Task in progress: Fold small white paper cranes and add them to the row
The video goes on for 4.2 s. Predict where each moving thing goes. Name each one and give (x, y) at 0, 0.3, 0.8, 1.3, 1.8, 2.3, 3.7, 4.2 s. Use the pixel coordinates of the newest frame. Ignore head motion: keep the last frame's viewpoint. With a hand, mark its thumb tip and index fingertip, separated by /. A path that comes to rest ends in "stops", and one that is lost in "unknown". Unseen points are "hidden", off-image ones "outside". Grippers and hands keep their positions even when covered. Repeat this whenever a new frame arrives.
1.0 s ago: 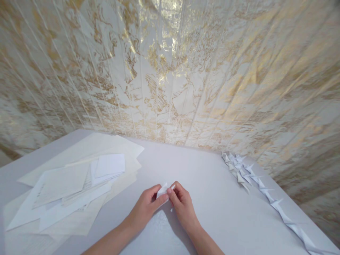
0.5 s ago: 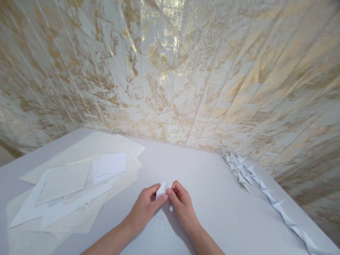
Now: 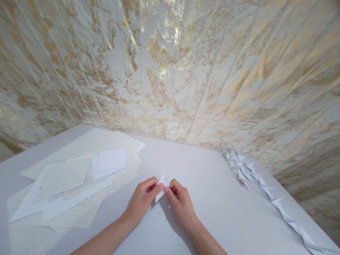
small white paper crane: (161, 189) (163, 188) (163, 185) (166, 189) (165, 189) (165, 186) (166, 184) (164, 184)
left hand: (164, 184)/(157, 195) (164, 181)/(160, 192) (160, 179)/(155, 191) (163, 186)/(165, 180) (164, 185)/(162, 190) (162, 184)/(158, 182) (165, 186)/(161, 184) (167, 188)/(160, 193)
right hand: (165, 187)/(170, 197) (168, 185)/(171, 196) (171, 187)/(168, 183) (171, 184)/(169, 188) (169, 185)/(170, 190) (169, 186)/(171, 180) (165, 189)/(166, 183) (167, 187)/(167, 181)

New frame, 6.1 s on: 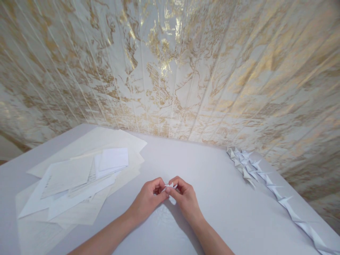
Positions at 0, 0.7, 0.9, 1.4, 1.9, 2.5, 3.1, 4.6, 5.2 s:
small white paper crane: (169, 186) (170, 185) (168, 186) (167, 187) (170, 186) (172, 187) (168, 179) (168, 182) (167, 186)
left hand: (171, 189)/(164, 195) (171, 189)/(166, 194) (172, 190)/(168, 196) (172, 191)/(168, 198) (174, 192)/(170, 201) (171, 188)/(167, 203) (168, 181)/(162, 194) (167, 185)/(166, 191) (164, 188)/(166, 189)
right hand: (165, 188)/(168, 190) (171, 183)/(171, 188) (169, 185)/(172, 192) (170, 183)/(173, 192) (171, 182)/(174, 191) (176, 178)/(173, 188) (166, 185)/(171, 190) (170, 183)/(168, 186) (170, 188)/(167, 188)

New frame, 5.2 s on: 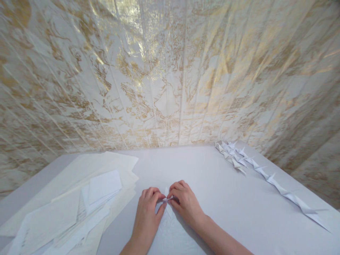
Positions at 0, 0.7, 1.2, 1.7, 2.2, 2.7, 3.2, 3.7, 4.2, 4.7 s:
small white paper crane: (166, 199) (182, 200) (257, 167) (254, 168) (253, 170) hidden hidden hidden (252, 167) (252, 167)
left hand: (163, 202)/(166, 202) (166, 203)/(167, 206) (165, 200)/(167, 205) (165, 200)/(167, 205) (166, 200)/(167, 205) (165, 201)/(167, 205) (165, 200)/(167, 205) (165, 200)/(167, 205) (165, 201)/(167, 205) (123, 190)/(123, 179)
right hand: (169, 200)/(166, 201) (187, 195)/(185, 199) (258, 164)/(255, 167) (257, 165)/(254, 167) (254, 168)/(251, 170) (250, 164)/(241, 162) (242, 166)/(240, 167) (241, 165)/(237, 166) (221, 179)/(212, 177) (186, 210)/(176, 207)

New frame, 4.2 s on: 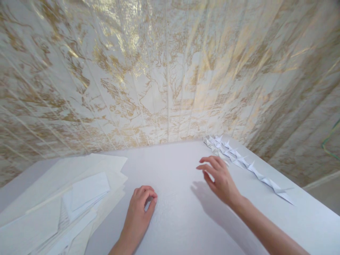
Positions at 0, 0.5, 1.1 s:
left hand: (154, 198)/(157, 201) (110, 192)/(110, 181) (89, 193)/(88, 186)
right hand: (207, 171)/(198, 170) (175, 203)/(165, 202) (177, 205)/(166, 204)

